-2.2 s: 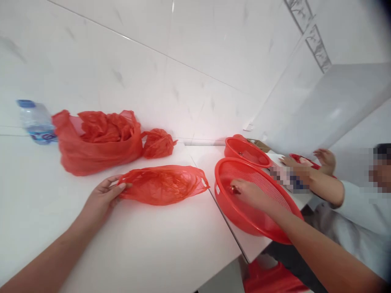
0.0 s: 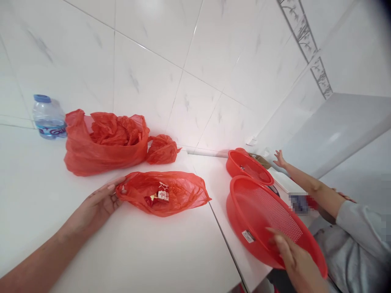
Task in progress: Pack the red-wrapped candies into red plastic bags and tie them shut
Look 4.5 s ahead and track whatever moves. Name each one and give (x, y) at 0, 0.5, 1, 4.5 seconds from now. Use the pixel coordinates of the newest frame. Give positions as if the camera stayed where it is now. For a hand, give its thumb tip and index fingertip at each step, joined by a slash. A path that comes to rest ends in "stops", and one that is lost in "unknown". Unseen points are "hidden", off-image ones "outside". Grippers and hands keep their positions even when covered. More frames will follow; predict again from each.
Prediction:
red plastic bag: (162, 193) (169, 194) (170, 195) (167, 195)
large red plastic colander: (272, 225) (247, 208) stops
smaller red plastic colander: (249, 168) (249, 166) (236, 165) (255, 170)
right hand: (273, 235)/(266, 227) (237, 166)/(241, 163) (225, 162)/(224, 163) unknown

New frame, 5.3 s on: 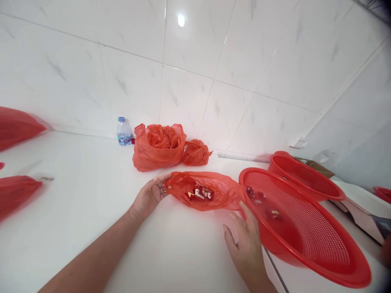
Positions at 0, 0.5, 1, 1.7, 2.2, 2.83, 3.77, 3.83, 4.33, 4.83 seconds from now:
red plastic bag: (203, 191) (199, 186) (201, 189) (205, 186) (204, 197) (195, 182) (196, 189) (196, 189) (195, 192) (199, 196)
left hand: (160, 177)/(172, 174) (173, 160)/(178, 156) (180, 158)/(181, 152) (159, 127)/(159, 111) (143, 185)/(142, 144) (182, 173)/(183, 169) (177, 178)/(179, 176) (176, 179)/(178, 176) (174, 175)/(179, 172) (182, 182)/(184, 182)
right hand: (229, 226)/(228, 212) (223, 212)/(228, 191) unknown

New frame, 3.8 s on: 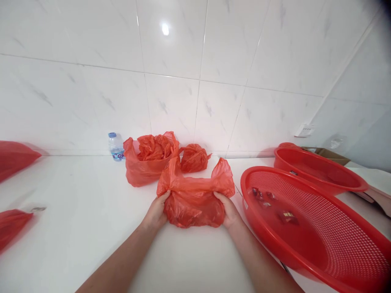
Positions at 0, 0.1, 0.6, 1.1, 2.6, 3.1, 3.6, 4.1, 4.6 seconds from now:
red plastic bag: (194, 200) (194, 201) (192, 205) (198, 208) (200, 231) (200, 232) (205, 237) (202, 232) (198, 226)
left hand: (173, 191)/(175, 188) (172, 191)/(174, 188) (168, 188)/(174, 184) (178, 194)/(182, 193) (183, 198)/(180, 208) (190, 197)/(191, 200) (205, 220)/(201, 196) (190, 198)/(190, 200) (189, 199)/(186, 202)
right hand: (213, 192)/(208, 191) (212, 193)/(209, 192) (212, 198)/(201, 194) (214, 194)/(209, 196) (217, 191)/(211, 210) (199, 203)/(195, 205) unknown

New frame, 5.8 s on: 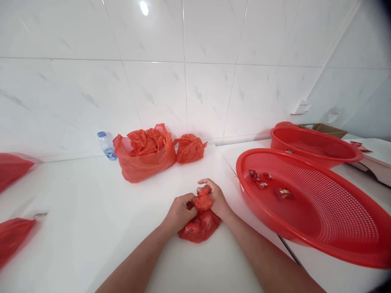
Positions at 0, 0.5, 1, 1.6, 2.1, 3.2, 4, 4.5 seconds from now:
red plastic bag: (200, 221) (203, 218) (202, 216) (197, 201) (191, 203) outside (7, 262) (7, 262)
left hand: (193, 211)/(196, 210) (193, 209)/(196, 208) (188, 208)/(195, 206) (168, 188)/(169, 192) (156, 194)/(154, 190) outside unknown

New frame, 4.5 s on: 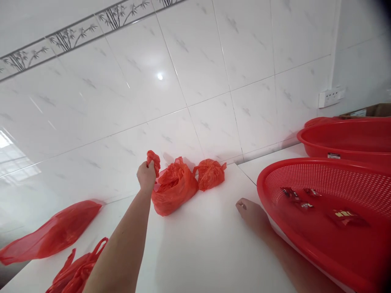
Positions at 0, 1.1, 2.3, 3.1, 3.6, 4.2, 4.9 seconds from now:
red plastic bag: (153, 162) (214, 204) (204, 209) (211, 209) (200, 210) (211, 257) (216, 263)
left hand: (153, 161)/(155, 164) (181, 215)/(183, 210) (195, 230)/(196, 230) (194, 219)/(193, 214) (179, 222)/(181, 219) (179, 272)/(187, 238) unknown
right hand: (240, 205)/(241, 211) (242, 199)/(246, 195) (229, 209)/(233, 219) (236, 218)/(234, 216) (233, 215)/(235, 198) unknown

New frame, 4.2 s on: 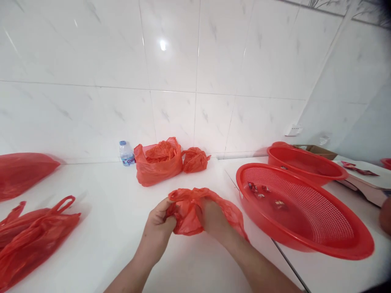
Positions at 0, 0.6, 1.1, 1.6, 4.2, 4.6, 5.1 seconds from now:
red plastic bag: (202, 212) (201, 218) (200, 223) (191, 210) (189, 212) (184, 213) (186, 209)
handful of red-wrapped candies: (264, 194) (264, 194) (264, 194) (264, 194) hidden (188, 205) (186, 203)

